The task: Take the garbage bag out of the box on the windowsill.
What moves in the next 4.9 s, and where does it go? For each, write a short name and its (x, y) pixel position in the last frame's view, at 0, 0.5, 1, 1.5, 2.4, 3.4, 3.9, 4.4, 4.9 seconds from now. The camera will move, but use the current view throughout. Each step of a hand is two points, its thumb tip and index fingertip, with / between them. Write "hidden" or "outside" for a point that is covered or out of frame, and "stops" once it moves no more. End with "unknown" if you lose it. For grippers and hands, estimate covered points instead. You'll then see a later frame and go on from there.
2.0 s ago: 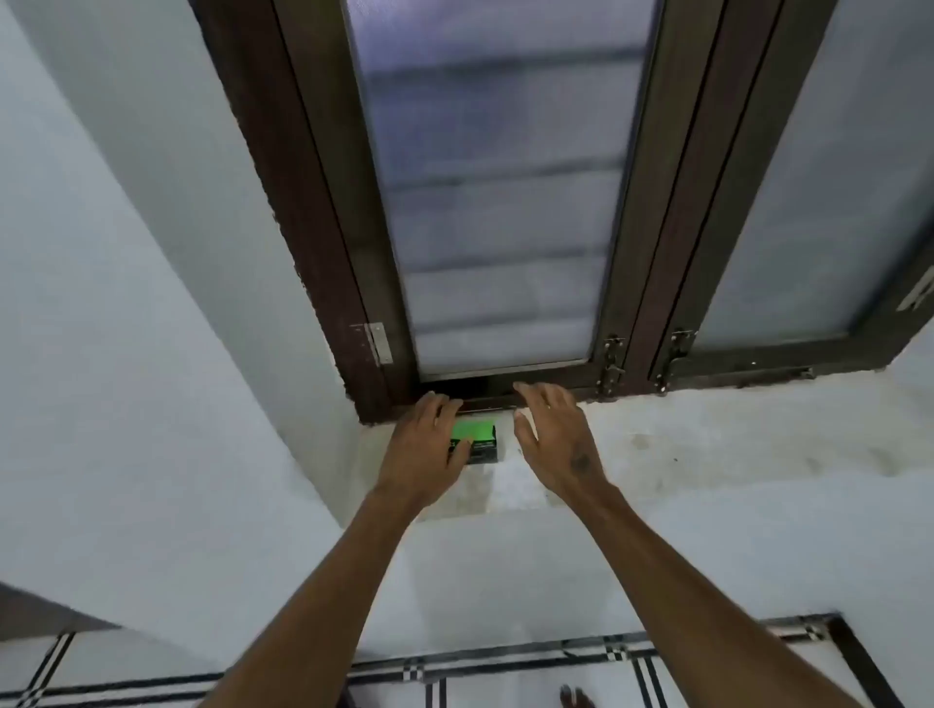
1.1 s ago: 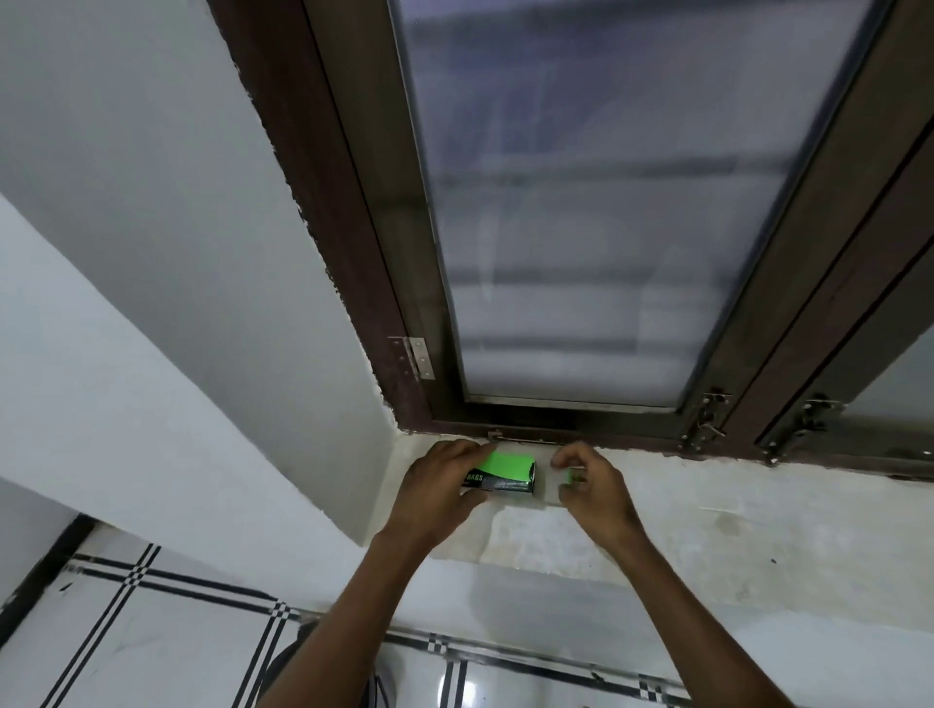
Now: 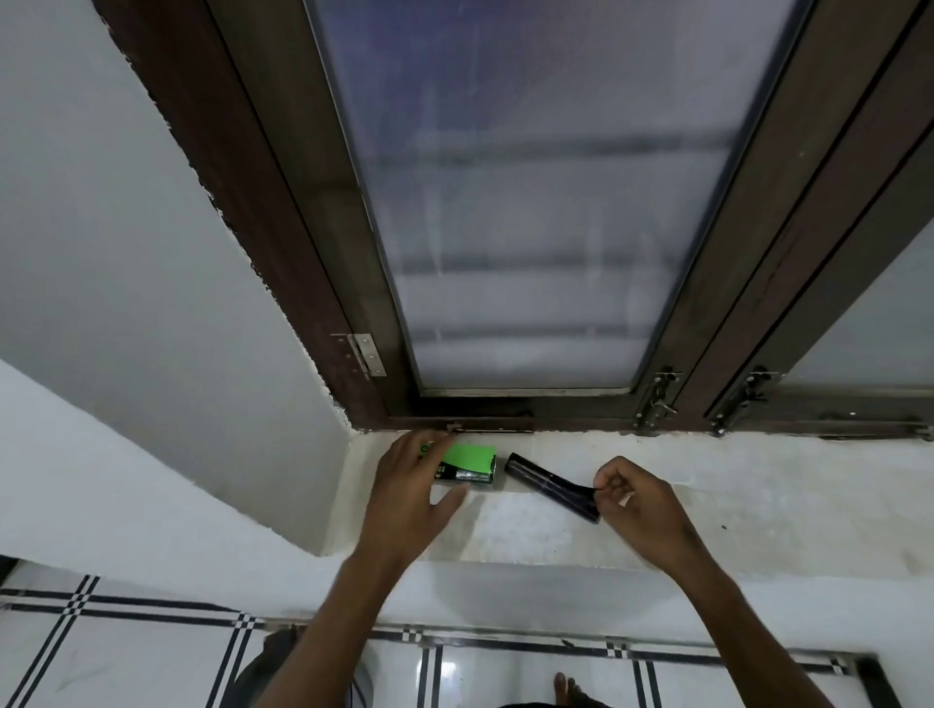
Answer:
roll of black garbage bags: (553, 488) (551, 503) (609, 486) (684, 514) (661, 497) (684, 494) (644, 474) (615, 476) (575, 468)
black garbage bag: hidden hidden (637, 477) (737, 513) (786, 513) (820, 494) (818, 495) (804, 508) (804, 508)
left hand: (466, 485)/(458, 445) (542, 492)/(563, 511) (623, 449)/(637, 459) (708, 487)/(698, 487) (682, 469)/(683, 480) (695, 474)/(705, 477) (647, 458)/(661, 460) (620, 459)/(602, 434) (515, 452)/(502, 435)
right hand: (597, 499)/(594, 489) (563, 508)/(557, 509) (726, 467)/(714, 475) outside (796, 478)/(827, 487) (712, 480)/(698, 449) (718, 474)/(727, 475) (686, 480)/(683, 426) (613, 492)/(607, 475)

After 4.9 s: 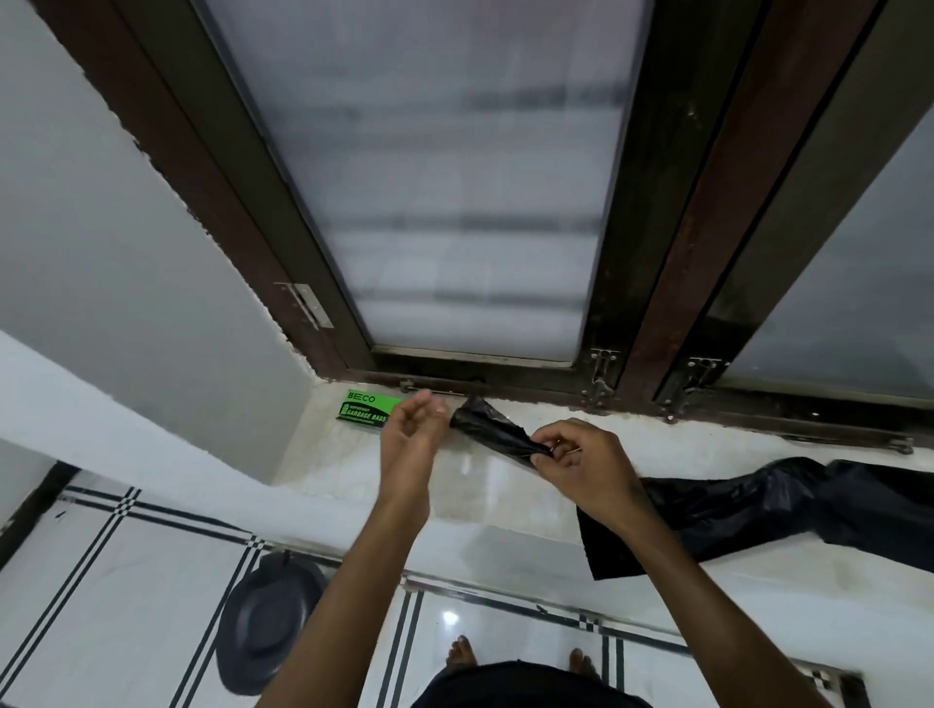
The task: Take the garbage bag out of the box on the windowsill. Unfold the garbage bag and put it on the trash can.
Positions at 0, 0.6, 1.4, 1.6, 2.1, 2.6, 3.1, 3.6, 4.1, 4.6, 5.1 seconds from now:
green and black garbage bag box: (382, 410) (404, 420) (394, 416) (393, 419) (380, 423) stops
roll of black garbage bags: (501, 434) (439, 431) hidden hidden hidden hidden hidden hidden hidden hidden hidden
black garbage bag: (781, 507) (781, 507) (781, 507) (781, 507) (781, 507) (735, 495) (647, 540) (420, 628) outside outside outside
left hand: (440, 411)/(432, 394) (393, 448)/(402, 400) (394, 441)/(392, 396) (386, 448)/(391, 402) (499, 444)/(510, 423) (639, 499)/(634, 493) (517, 556)/(530, 512) outside outside outside outside
right hand: (534, 461)/(530, 444) (450, 440)/(443, 422) (431, 426)/(430, 405) (428, 432)/(431, 402) (616, 412)/(607, 404) outside (906, 593)/(925, 567) outside outside outside outside

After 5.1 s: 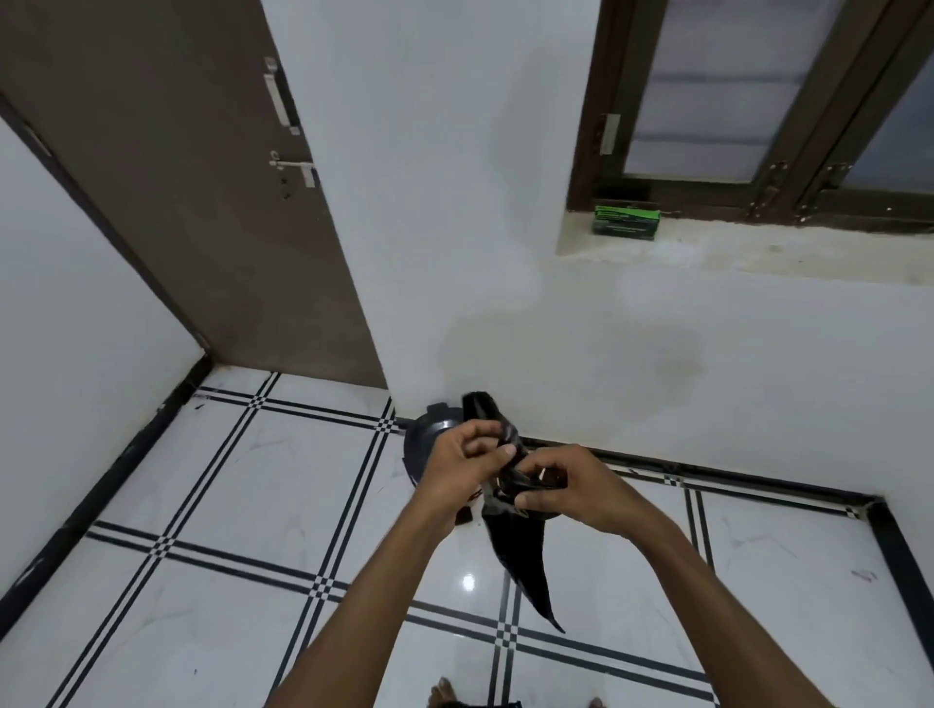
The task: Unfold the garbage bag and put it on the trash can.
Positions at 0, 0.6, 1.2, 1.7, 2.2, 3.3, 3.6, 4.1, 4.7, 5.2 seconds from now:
black garbage bag: (511, 511) (394, 447) (439, 344) (465, 310) (435, 297) (433, 293) (454, 304) (445, 314) (441, 226) (417, 357)
left hand: (513, 447)/(508, 432) (429, 436)/(424, 424) (370, 347)/(376, 344) (432, 329)/(436, 348) (364, 303)/(379, 298) (357, 289)/(372, 283) (398, 320)/(387, 321) (349, 317)/(355, 306) (344, 253)/(357, 255) (329, 339)/(337, 332)
right hand: (513, 499)/(513, 489) (430, 422)/(429, 422) (516, 349)/(489, 352) (488, 295)/(497, 292) (515, 334)/(495, 316) (528, 332)/(517, 327) (534, 320)/(534, 313) (548, 337)/(552, 326) (535, 265)/(532, 247) (523, 351)/(517, 347)

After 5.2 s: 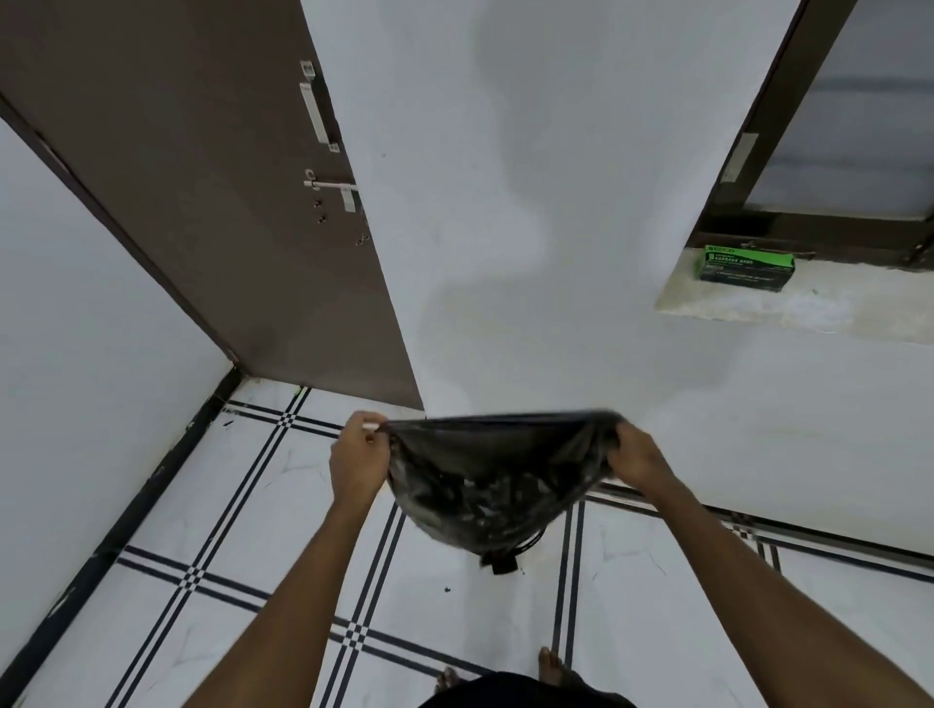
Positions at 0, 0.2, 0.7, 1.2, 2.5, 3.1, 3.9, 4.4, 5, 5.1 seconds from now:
black garbage bag: (496, 477) (504, 366) (439, 515) (429, 475) (465, 511) (497, 473) (521, 511) (497, 495) stops
left hand: (380, 435)/(389, 425) (370, 400)/(368, 397) (313, 527)/(319, 519) (320, 510)/(311, 508) (381, 494)/(389, 508) (431, 483)/(438, 491) (484, 520)/(490, 523) (462, 491)/(465, 480) (452, 473)/(459, 462) (456, 469)/(462, 462)
right hand: (621, 452)/(610, 439) (605, 393)/(612, 368) (562, 550)/(548, 551) (544, 499)/(536, 494) (540, 518)/(540, 492) (557, 505)/(557, 477) (567, 544)/(572, 513) (526, 506)/(526, 497) (547, 491)/(542, 476) (545, 487)/(541, 470)

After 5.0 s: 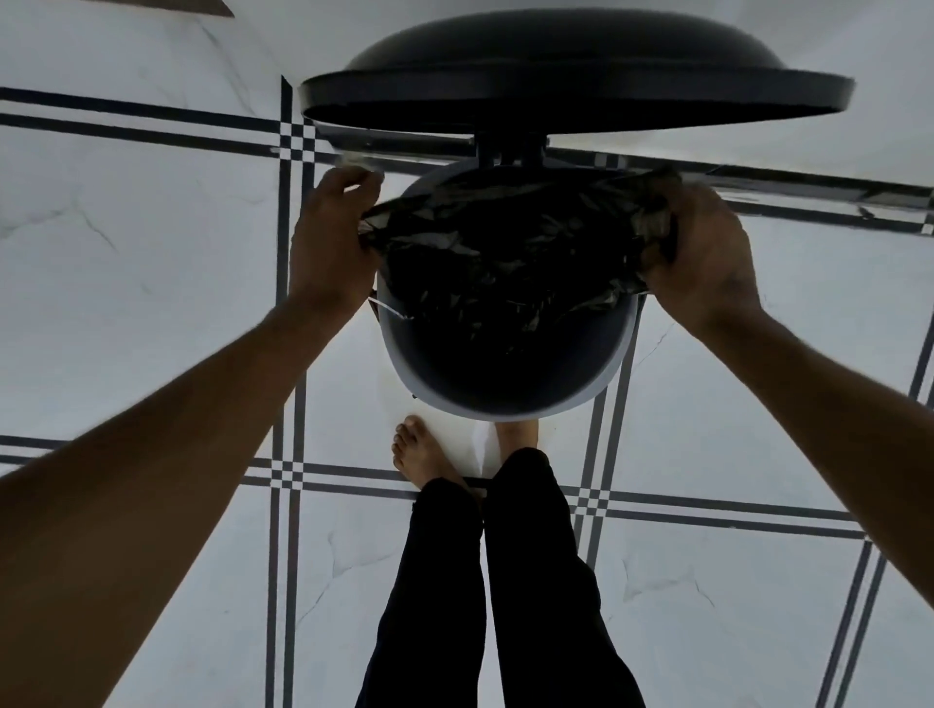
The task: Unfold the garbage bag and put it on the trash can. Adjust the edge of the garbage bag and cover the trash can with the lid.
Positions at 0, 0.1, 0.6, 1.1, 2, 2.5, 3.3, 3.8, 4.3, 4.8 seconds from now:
black garbage bag: (511, 255) (515, 248) (505, 248) (510, 257) (506, 269) (504, 281) (506, 283) (501, 286) (516, 280) (521, 282)
left hand: (366, 219)/(384, 179) (377, 205)/(392, 177) (371, 235)/(391, 229) (394, 219)/(381, 267) (384, 284)/(386, 317) (402, 355)/(356, 329) (399, 382)/(388, 359) (385, 316)/(390, 328) (379, 331)/(408, 331) (371, 334)/(386, 335)
right hand: (661, 240)/(644, 194) (657, 228)/(644, 174) (643, 226)/(622, 234) (645, 300)/(639, 293) (598, 379)/(610, 392) (608, 393)/(623, 400) (587, 403)/(601, 386) (495, 293)/(472, 286) (504, 308)/(486, 262) (500, 304)/(504, 264)

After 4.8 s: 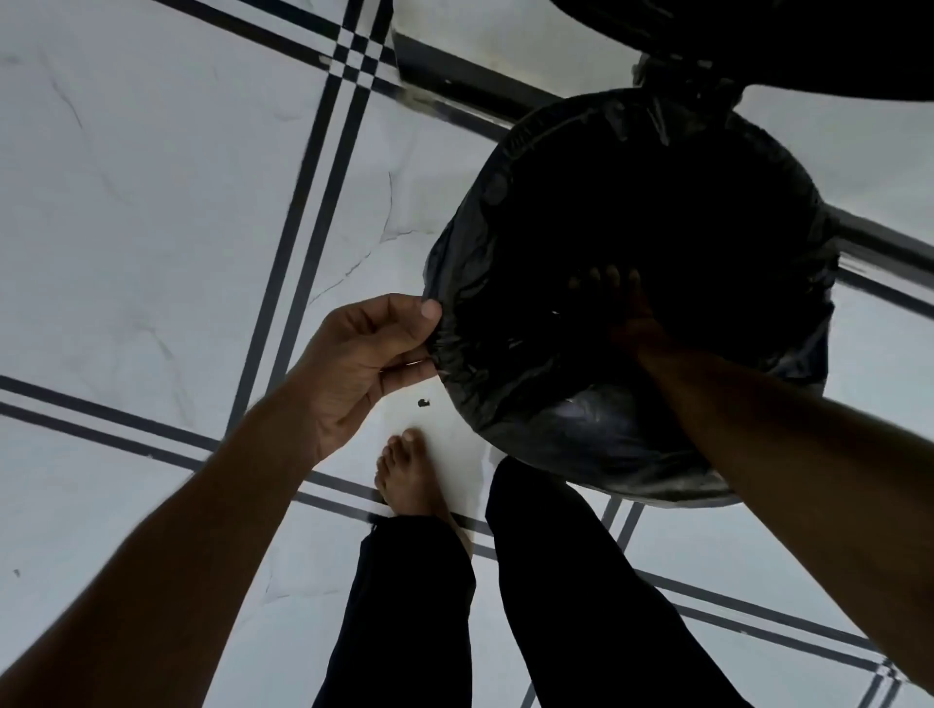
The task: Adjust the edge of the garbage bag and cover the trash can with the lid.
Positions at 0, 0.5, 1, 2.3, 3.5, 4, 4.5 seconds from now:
left hand: (431, 314)/(449, 321) (436, 309)/(440, 306) (435, 317)/(443, 317) (419, 378)/(480, 396) (421, 375)/(471, 381) (408, 352)/(457, 365) (528, 141)/(501, 73)
right hand: (567, 318)/(581, 271) (559, 282)/(559, 297) (522, 311)/(519, 272) (815, 430)/(753, 413) (817, 408)/(787, 426) (807, 385)/(751, 395) (793, 193)/(825, 141)

